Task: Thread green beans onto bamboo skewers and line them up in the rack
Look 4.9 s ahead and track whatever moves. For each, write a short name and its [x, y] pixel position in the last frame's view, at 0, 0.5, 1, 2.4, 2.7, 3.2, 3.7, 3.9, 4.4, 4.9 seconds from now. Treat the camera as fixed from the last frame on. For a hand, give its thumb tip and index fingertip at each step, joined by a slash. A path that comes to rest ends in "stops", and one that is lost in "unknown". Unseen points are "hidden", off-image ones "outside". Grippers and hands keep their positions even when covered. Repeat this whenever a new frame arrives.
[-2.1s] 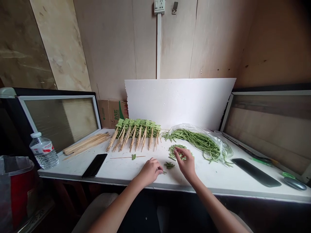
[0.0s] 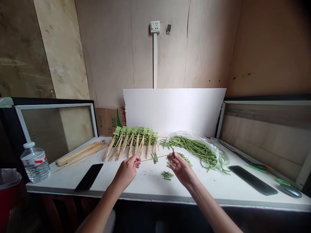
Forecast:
bamboo skewer with green bean pieces: [154, 159] [156, 160] [156, 161] [156, 163] [156, 163] [158, 164] [159, 165] [158, 164] [159, 165] [161, 167]
short green bean piece: [173, 153] [172, 152] [172, 154] [171, 157] [172, 155] [170, 158] [169, 157] [168, 159] [167, 159] [162, 165]
left hand: [137, 161]/[140, 164] [138, 162]/[141, 165] [139, 163]/[141, 166] [135, 167]/[142, 166] [136, 167]/[143, 167] [138, 166]/[143, 169] [140, 168]/[145, 171] [140, 167]/[144, 171] [141, 168]/[144, 171] [143, 169]/[147, 173]
right hand: [175, 154]/[172, 154] [174, 154]/[172, 154] [174, 155]/[173, 154] [173, 158]/[172, 158] [173, 156]/[173, 156] [172, 159]/[171, 159] [171, 159]/[170, 160] [170, 160]/[169, 159] [169, 160]/[168, 162] [163, 165]/[162, 169]

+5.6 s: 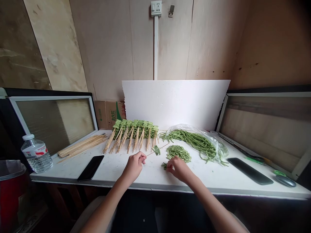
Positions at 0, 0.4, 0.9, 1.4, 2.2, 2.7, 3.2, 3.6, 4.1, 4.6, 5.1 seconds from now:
bamboo skewer with green bean pieces: [155, 151] [156, 152] [157, 153] [158, 154] [157, 155] [157, 155] [160, 156] [158, 152] stops
short green bean piece: [166, 167] [166, 164] [173, 146] [174, 147] [173, 149] [171, 150] [164, 156] [162, 152] [160, 152] hidden hidden
short green bean piece: hidden hidden hidden hidden hidden hidden hidden hidden [167, 163] [167, 161] [174, 150]
left hand: [143, 157]/[146, 160] [144, 157]/[146, 161] [144, 157]/[147, 161] [145, 158]/[147, 162] [142, 159]/[146, 162] [140, 160]/[145, 162] [141, 163]/[149, 163] [141, 160]/[147, 160] [142, 158]/[146, 161] stops
right hand: [167, 170]/[168, 172] [166, 163]/[167, 165] [175, 147]/[172, 148] [175, 147]/[172, 147] [175, 149]/[173, 149] [173, 150]/[171, 150] [166, 155]/[166, 157] [166, 157]/[165, 156] [169, 165]/[167, 167] [168, 161]/[167, 163] [176, 150]/[172, 150]

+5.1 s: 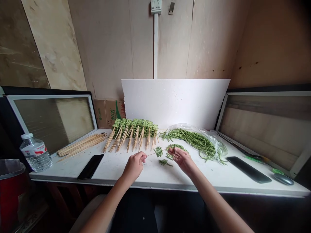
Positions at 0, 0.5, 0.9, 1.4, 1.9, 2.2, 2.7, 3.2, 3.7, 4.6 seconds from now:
short green bean piece: [174, 149] [173, 149] [173, 150] [171, 151] [170, 151] [163, 154] [159, 150] hidden hidden hidden
left hand: [143, 157]/[146, 160] [142, 157]/[147, 160] [139, 159]/[146, 160] [136, 161]/[145, 160] [137, 161]/[145, 161] [140, 160]/[148, 160] [142, 156]/[146, 159] [142, 157]/[146, 160] [141, 158]/[145, 160] [140, 160]/[146, 160]
right hand: [176, 148]/[172, 149] [175, 149]/[172, 149] [174, 149]/[172, 150] [172, 150]/[171, 151] [171, 151]/[169, 151] [165, 154]/[164, 154] [171, 149]/[169, 152] [175, 147]/[172, 149] stops

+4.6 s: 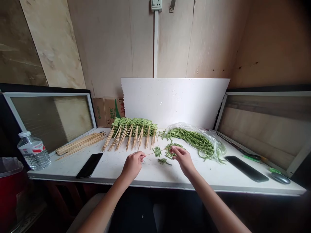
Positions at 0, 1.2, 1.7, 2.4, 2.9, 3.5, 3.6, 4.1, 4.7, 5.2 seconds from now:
short green bean piece: [172, 148] [164, 154] [159, 149] hidden hidden hidden hidden hidden hidden hidden
right hand: [173, 147]/[170, 148] [168, 152]/[167, 152] [166, 156]/[166, 156] [175, 147]/[172, 149] stops

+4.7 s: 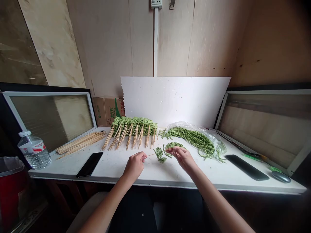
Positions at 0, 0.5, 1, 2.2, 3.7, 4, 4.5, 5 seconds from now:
bamboo skewer with green bean pieces: [158, 153] [158, 152] [159, 151] [162, 153] [154, 149] [153, 147] [157, 143] [159, 143]
short green bean piece: [173, 149] [173, 148] [173, 147] [167, 152] [158, 147] hidden hidden hidden
short green bean piece: hidden hidden hidden hidden [164, 161] [164, 155] [172, 140] [172, 139]
left hand: [140, 160]/[147, 160] [140, 158]/[147, 158] [140, 160]/[148, 159] [145, 160]/[151, 160] [140, 155]/[143, 157] [139, 154]/[143, 156] [142, 150]/[146, 151] [145, 149]/[149, 151]
right hand: [175, 147]/[172, 149] [174, 146]/[171, 147] [174, 145]/[171, 146] [169, 149]/[168, 150] [166, 161]/[163, 162] [165, 157]/[165, 154] [173, 142]/[171, 140] [174, 140]/[171, 139]

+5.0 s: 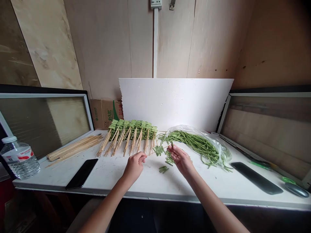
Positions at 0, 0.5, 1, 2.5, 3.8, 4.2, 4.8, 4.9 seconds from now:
left hand: [142, 156]/[146, 159] [142, 158]/[147, 160] [141, 158]/[146, 160] [135, 161]/[145, 159] [137, 156]/[143, 156] [138, 156]/[144, 157] [137, 159]/[144, 159] [136, 160]/[145, 159]

